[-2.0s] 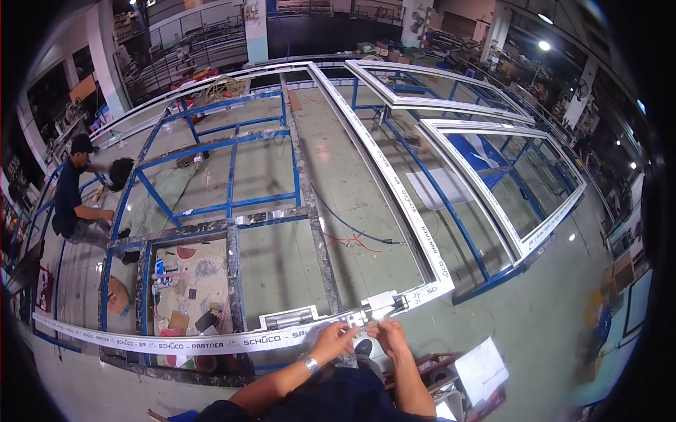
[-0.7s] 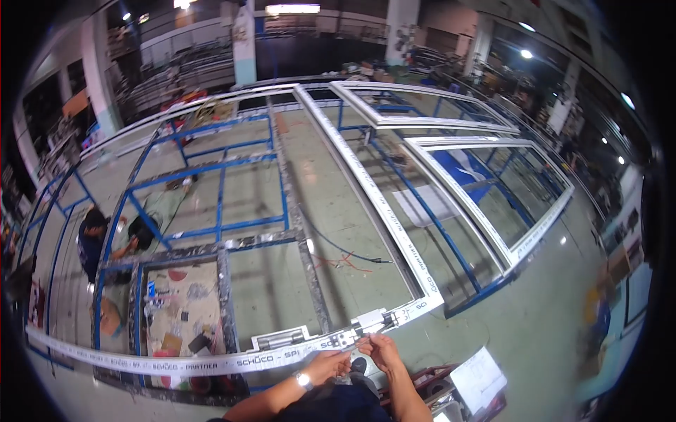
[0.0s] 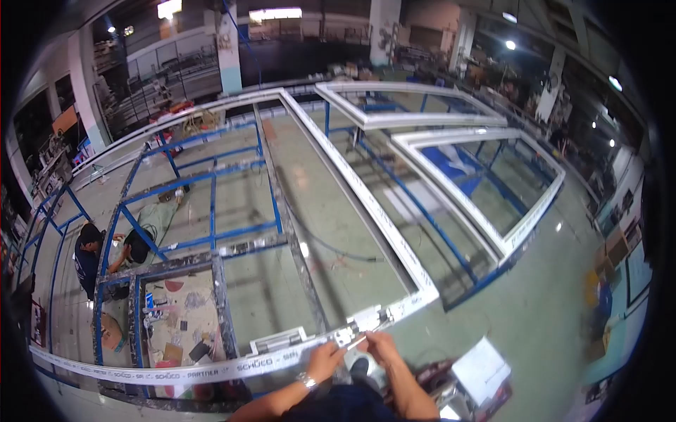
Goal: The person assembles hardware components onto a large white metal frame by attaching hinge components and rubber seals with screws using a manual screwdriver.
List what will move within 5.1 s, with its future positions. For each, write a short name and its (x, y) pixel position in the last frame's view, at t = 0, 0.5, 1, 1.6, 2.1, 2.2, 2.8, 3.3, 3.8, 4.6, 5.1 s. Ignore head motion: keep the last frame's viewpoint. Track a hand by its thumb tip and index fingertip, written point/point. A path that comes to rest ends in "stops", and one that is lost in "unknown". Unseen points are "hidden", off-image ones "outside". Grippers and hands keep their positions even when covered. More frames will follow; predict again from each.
long metal hex key: (356, 341) (362, 337) (363, 339) (362, 342) (412, 304) (412, 303) (414, 298) (413, 300) (413, 299) (412, 310) (372, 343)
left hand: (344, 351)/(340, 352) (349, 353)/(341, 355) (348, 353)/(342, 355) (341, 343)/(332, 340) (340, 333)/(340, 339) (339, 333)/(340, 339) (340, 333)/(340, 338) (340, 333)/(341, 338) (339, 332)/(341, 337) (337, 334)/(334, 336) (357, 356)/(356, 360)
right hand: (367, 332)/(361, 334) (370, 328)/(365, 332) (371, 329)/(365, 332) (369, 333)/(363, 337) (402, 307)/(403, 317) (401, 307)/(402, 317) (402, 305)/(406, 314) (401, 306)/(405, 314) (401, 306)/(406, 315) (415, 308)/(406, 320) (373, 332)/(368, 346)

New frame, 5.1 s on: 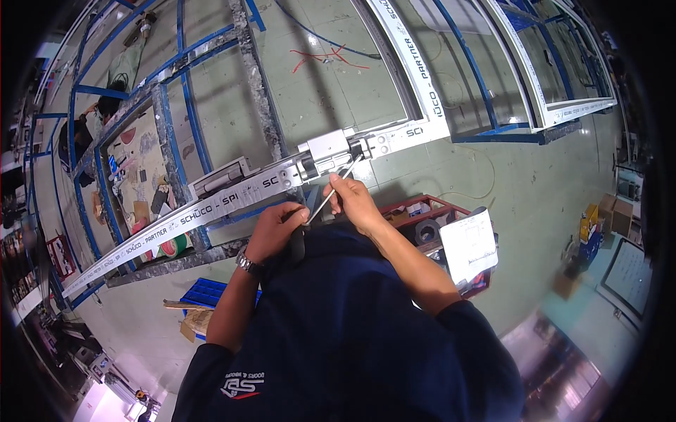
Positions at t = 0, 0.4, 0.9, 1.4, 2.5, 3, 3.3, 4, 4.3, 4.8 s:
long metal hex key: (332, 192) (327, 185) (322, 181) stops
left hand: (305, 213)/(308, 215) (284, 195)/(294, 212) (295, 201)/(289, 204) (293, 198)/(298, 208) (285, 192)/(294, 213) (292, 198)/(288, 199) (293, 200)/(289, 199) (292, 199)/(289, 196) (292, 199)/(289, 196) (287, 204)/(287, 197)
right hand: (334, 175)/(327, 196) (334, 167)/(322, 185) (334, 169)/(325, 180) (336, 169)/(324, 177) stops

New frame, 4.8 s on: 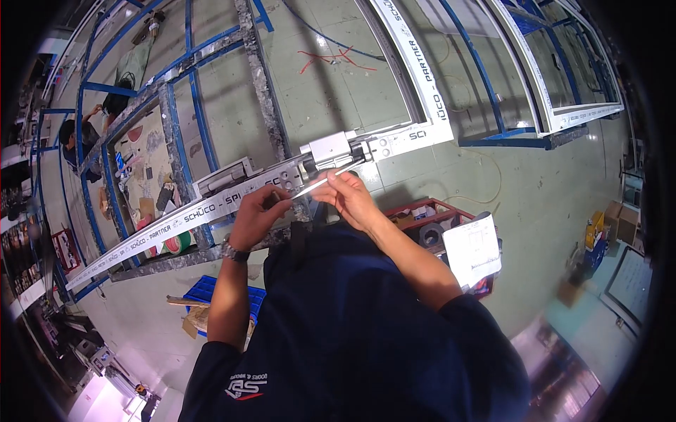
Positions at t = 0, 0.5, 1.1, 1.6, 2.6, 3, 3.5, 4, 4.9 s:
silver door hinge: (331, 155) (331, 157) (330, 156) (330, 154) (322, 157) (296, 168) (314, 165) (327, 145) (317, 138)
long metal hex key: (324, 180) (391, 135) (394, 132) (394, 133) (395, 154) (396, 229) (383, 137) (377, 110) (326, 103)
left hand: (288, 205)/(288, 198) (285, 177)/(288, 187) (284, 177)/(289, 188) (285, 175)/(289, 186) (282, 181)/(288, 194) (248, 214)/(245, 198) (268, 186)/(271, 177) (274, 160)/(278, 151) (208, 161)/(207, 161)
right hand: (334, 174)/(321, 178) (386, 142)/(390, 161) (382, 142)/(386, 159) (383, 142)/(391, 162) (398, 154)/(395, 172) (382, 228)/(378, 229) (384, 158)/(385, 135) (372, 120)/(375, 119) (317, 121)/(330, 120)

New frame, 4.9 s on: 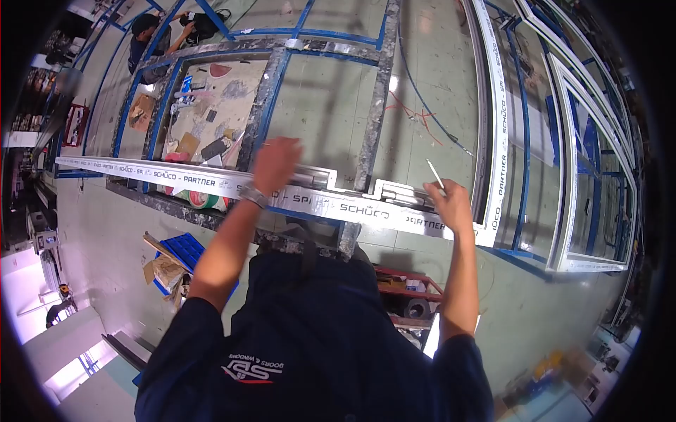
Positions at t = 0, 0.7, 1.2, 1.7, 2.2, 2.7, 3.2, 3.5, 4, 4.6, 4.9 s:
silver door hinge: (308, 177) (281, 191) (286, 192) (286, 192) (289, 194) (286, 192) (289, 189) (288, 187) (293, 188) (294, 185) (293, 181)
long metal hex key: (436, 176) (326, 193) (315, 208) (323, 212) (341, 196) (337, 203) (339, 210) (344, 193) (363, 176) (324, 178) (330, 176)
left hand: (304, 153)/(298, 151) (250, 192)/(247, 174) (249, 202)/(246, 184) (247, 205)/(246, 186) (244, 191)/(250, 177) (245, 198)/(248, 179) (248, 204)/(251, 177) (253, 192)/(259, 154) (265, 183)/(274, 155) (267, 186)/(276, 166) (262, 186)/(272, 160)
right hand: (423, 186)/(428, 189) (314, 203)/(322, 182) (314, 217)/(323, 190) (318, 220)/(331, 201) (337, 208)/(342, 194) (334, 214)/(335, 199) (328, 212)/(337, 203) (330, 195)/(341, 192) (345, 179)/(351, 189) (324, 179)/(322, 177) (326, 179)/(327, 172)

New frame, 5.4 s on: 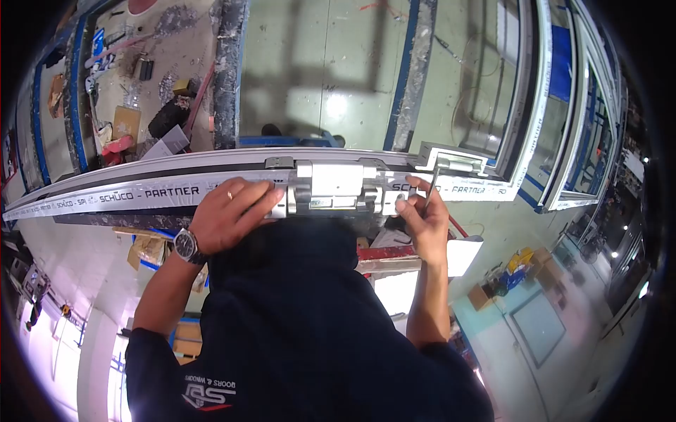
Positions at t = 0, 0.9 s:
long metal hex key: (432, 185) (413, 201)
left hand: (266, 217)/(280, 192) (283, 205)/(276, 170)
right hand: (399, 202)/(404, 186) (393, 198)/(408, 173)

